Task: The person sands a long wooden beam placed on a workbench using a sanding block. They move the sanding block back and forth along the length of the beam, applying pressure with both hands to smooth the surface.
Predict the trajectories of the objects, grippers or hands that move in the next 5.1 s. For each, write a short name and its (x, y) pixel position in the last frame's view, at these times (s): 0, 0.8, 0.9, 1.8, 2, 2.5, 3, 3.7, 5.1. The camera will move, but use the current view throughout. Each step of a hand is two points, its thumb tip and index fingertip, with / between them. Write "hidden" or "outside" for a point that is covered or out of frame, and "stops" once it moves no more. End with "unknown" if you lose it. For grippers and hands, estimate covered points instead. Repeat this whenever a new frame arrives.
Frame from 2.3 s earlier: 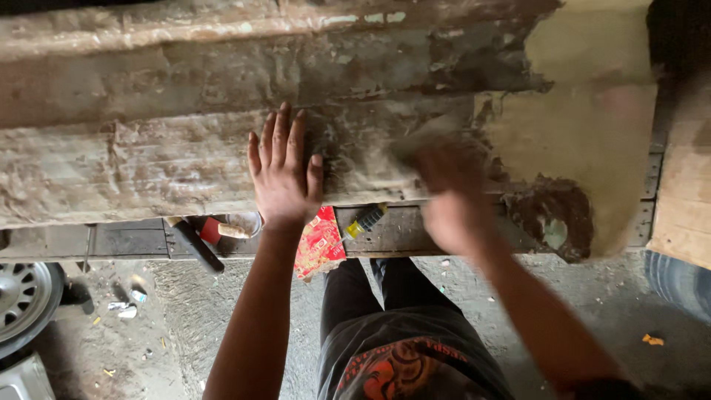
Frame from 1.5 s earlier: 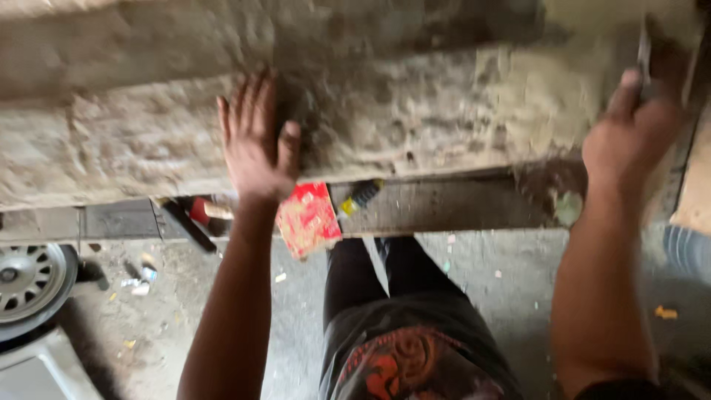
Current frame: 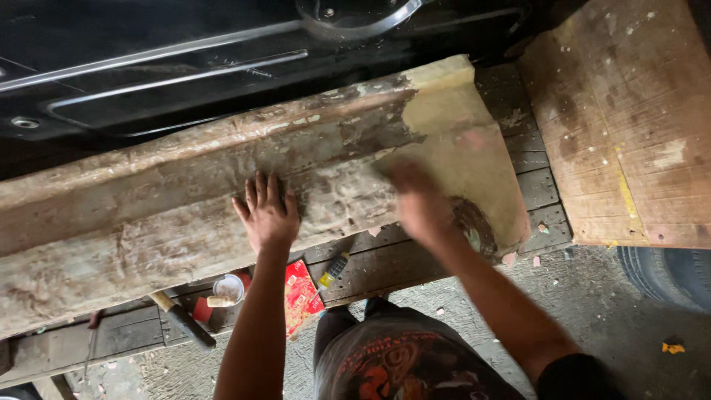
folded sandpaper piece: (398, 170) (410, 182) (420, 157) (363, 162) (409, 141) (421, 119) (406, 112) (428, 126) (429, 119)
long weathered beam-like panel: (247, 187) (244, 187) (244, 186) (235, 188) (236, 186) (245, 178) (262, 172) stops
left hand: (288, 192)/(270, 172) (288, 194)/(268, 175) (288, 195)/(268, 175) (281, 196)/(265, 176) (284, 198)/(268, 177) (290, 192)/(270, 170) (356, 143)/(340, 120) stops
right hand: (407, 189)/(385, 168) (420, 206)/(410, 182) (417, 171)/(409, 152) (368, 176)/(350, 162) (399, 159)/(398, 163) (431, 125)/(425, 111) (421, 129)/(414, 116) (427, 131)/(428, 114) (424, 121)/(427, 109)

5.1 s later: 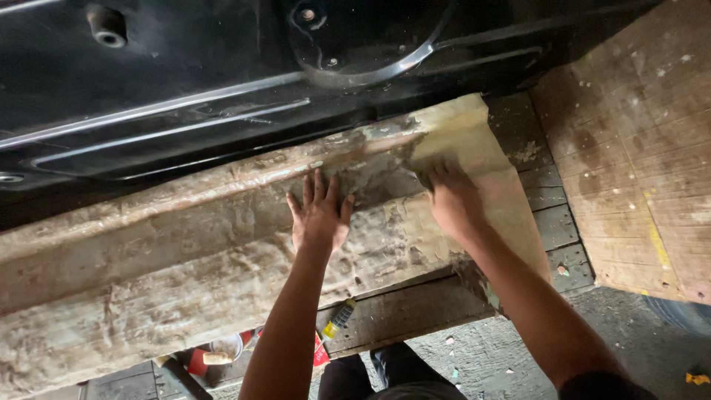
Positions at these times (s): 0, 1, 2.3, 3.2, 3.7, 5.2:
folded sandpaper piece: (431, 168) (421, 171) (427, 213) (434, 224) (439, 219) (433, 207)
long weathered beam-like panel: (256, 233) (256, 227) (255, 236) (237, 266) (239, 266) (229, 271)
left hand: (350, 195)/(333, 171) (353, 193)/(337, 168) (348, 201)/(331, 173) (343, 269)/(331, 235) (343, 269)/(331, 238) (337, 269)/(328, 243)
right hand: (425, 170)/(428, 157) (427, 175)/(415, 164) (418, 228)/(412, 220) (427, 240)/(442, 235) (421, 221)/(434, 237) (417, 211)/(429, 230)

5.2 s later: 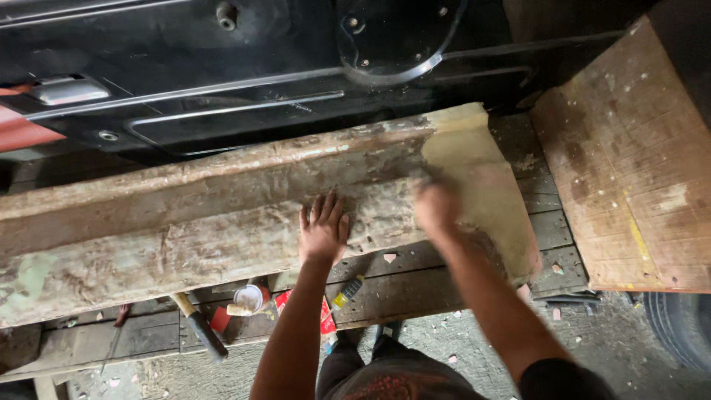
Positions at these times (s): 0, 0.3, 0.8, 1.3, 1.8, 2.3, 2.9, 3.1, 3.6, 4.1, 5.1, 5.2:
folded sandpaper piece: (429, 180) (412, 192) (359, 210) (353, 218) (325, 220) (305, 224) (352, 214) (337, 222) (334, 221) (336, 218) (306, 214) (301, 222)
long weathered beam-like panel: (258, 207) (249, 210) (240, 209) (235, 209) (210, 214) stops
left hand: (344, 219)/(339, 199) (322, 226)/(316, 198) (260, 238)/(245, 212) (258, 239)/(250, 206) (262, 239)/(250, 207) (262, 241)/(251, 208) (258, 240)/(250, 210) stops
right hand: (415, 181)/(425, 202) (400, 196)/(413, 215) (357, 211)/(368, 222) (345, 218)/(362, 235) (319, 228)/(336, 242) (299, 231)/(312, 227) (339, 216)/(355, 210) (328, 215)/(339, 220) (327, 212)/(343, 208) (325, 213)/(335, 217) (300, 224)/(301, 205) (298, 229)/(293, 211)

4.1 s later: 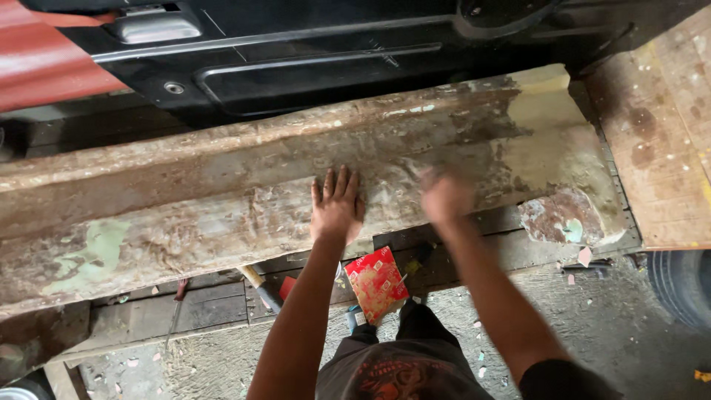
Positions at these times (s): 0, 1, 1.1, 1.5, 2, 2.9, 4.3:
folded sandpaper piece: (437, 177) (418, 169) (413, 178) (412, 180) (423, 178) (412, 184) (401, 192)
right hand: (426, 170)/(432, 176) (411, 180)/(413, 160) (409, 186)/(405, 167) (394, 202)/(394, 184) (411, 197)/(411, 182) (404, 204)/(405, 184) (388, 223)/(386, 202)

